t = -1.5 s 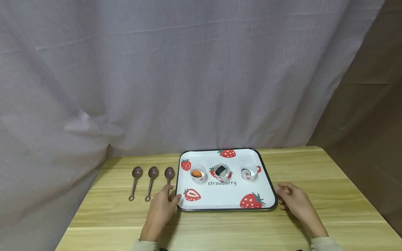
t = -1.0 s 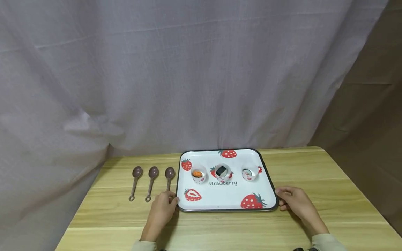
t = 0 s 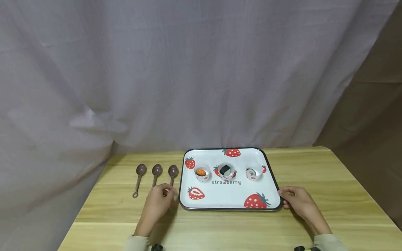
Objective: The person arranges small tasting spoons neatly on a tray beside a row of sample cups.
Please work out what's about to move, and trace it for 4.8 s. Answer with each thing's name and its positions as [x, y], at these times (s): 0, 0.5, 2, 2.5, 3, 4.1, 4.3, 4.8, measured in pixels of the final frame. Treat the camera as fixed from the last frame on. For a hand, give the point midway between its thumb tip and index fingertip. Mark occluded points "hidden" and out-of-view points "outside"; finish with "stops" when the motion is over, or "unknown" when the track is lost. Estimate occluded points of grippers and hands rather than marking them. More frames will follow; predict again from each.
brown plastic spoon: [172, 179] [172, 179] [173, 178] [175, 177] [173, 177] [173, 170] [175, 170] [179, 171]
left hand: [182, 190] [174, 193] [177, 197] [176, 196] [179, 192] [178, 186] [180, 185] [184, 184]

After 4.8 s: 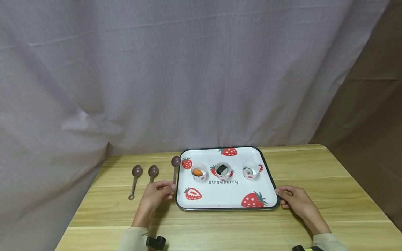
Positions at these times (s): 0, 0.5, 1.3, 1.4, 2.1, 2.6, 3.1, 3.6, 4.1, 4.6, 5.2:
brown plastic spoon: [175, 172] [183, 175] [187, 173] stops
left hand: [181, 185] [186, 184] [190, 182] [191, 182] [191, 184] [191, 185] [191, 186] [191, 185] [188, 181] [181, 180] [166, 181]

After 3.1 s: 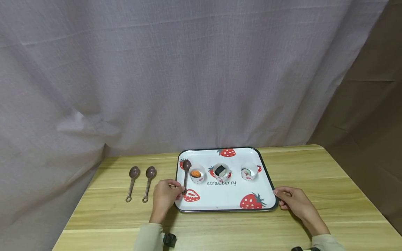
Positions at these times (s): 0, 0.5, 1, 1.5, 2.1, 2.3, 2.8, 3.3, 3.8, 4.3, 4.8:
left hand: [189, 187] [189, 186] [186, 183] [179, 181] [164, 183] [158, 185] [152, 191] [152, 193] [154, 196] stops

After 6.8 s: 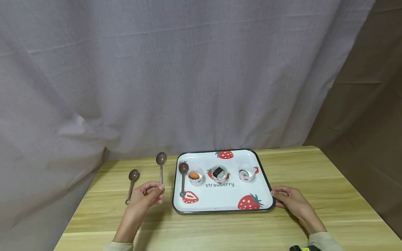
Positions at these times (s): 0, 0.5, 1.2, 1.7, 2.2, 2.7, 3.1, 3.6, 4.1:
brown plastic spoon: [161, 169] [172, 168] [185, 167] [193, 167] [200, 169] [205, 172] [206, 173] [208, 176] [209, 176]
left hand: [170, 187] [180, 186] [193, 184] [202, 185] [208, 186] [214, 186] [215, 186] [216, 189] [217, 190]

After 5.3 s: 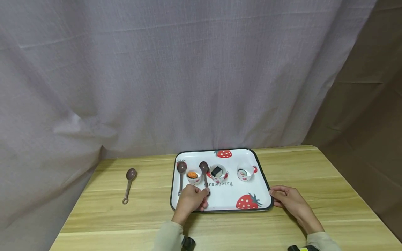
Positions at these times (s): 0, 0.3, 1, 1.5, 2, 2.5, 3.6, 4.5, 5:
left hand: [214, 194] [213, 193] [204, 184] [186, 181] [163, 181] [145, 186] [134, 196] [136, 198] [137, 199]

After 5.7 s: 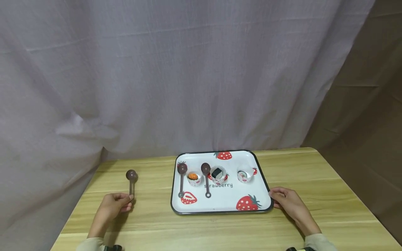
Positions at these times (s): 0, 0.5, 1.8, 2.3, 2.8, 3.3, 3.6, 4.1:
brown plastic spoon: [131, 185] [138, 177] [155, 170] [163, 166] [174, 166] [184, 167] [190, 166] [198, 166]
left hand: [140, 197] [146, 192] [163, 188] [171, 186] [181, 186] [191, 186] [197, 185] [204, 185]

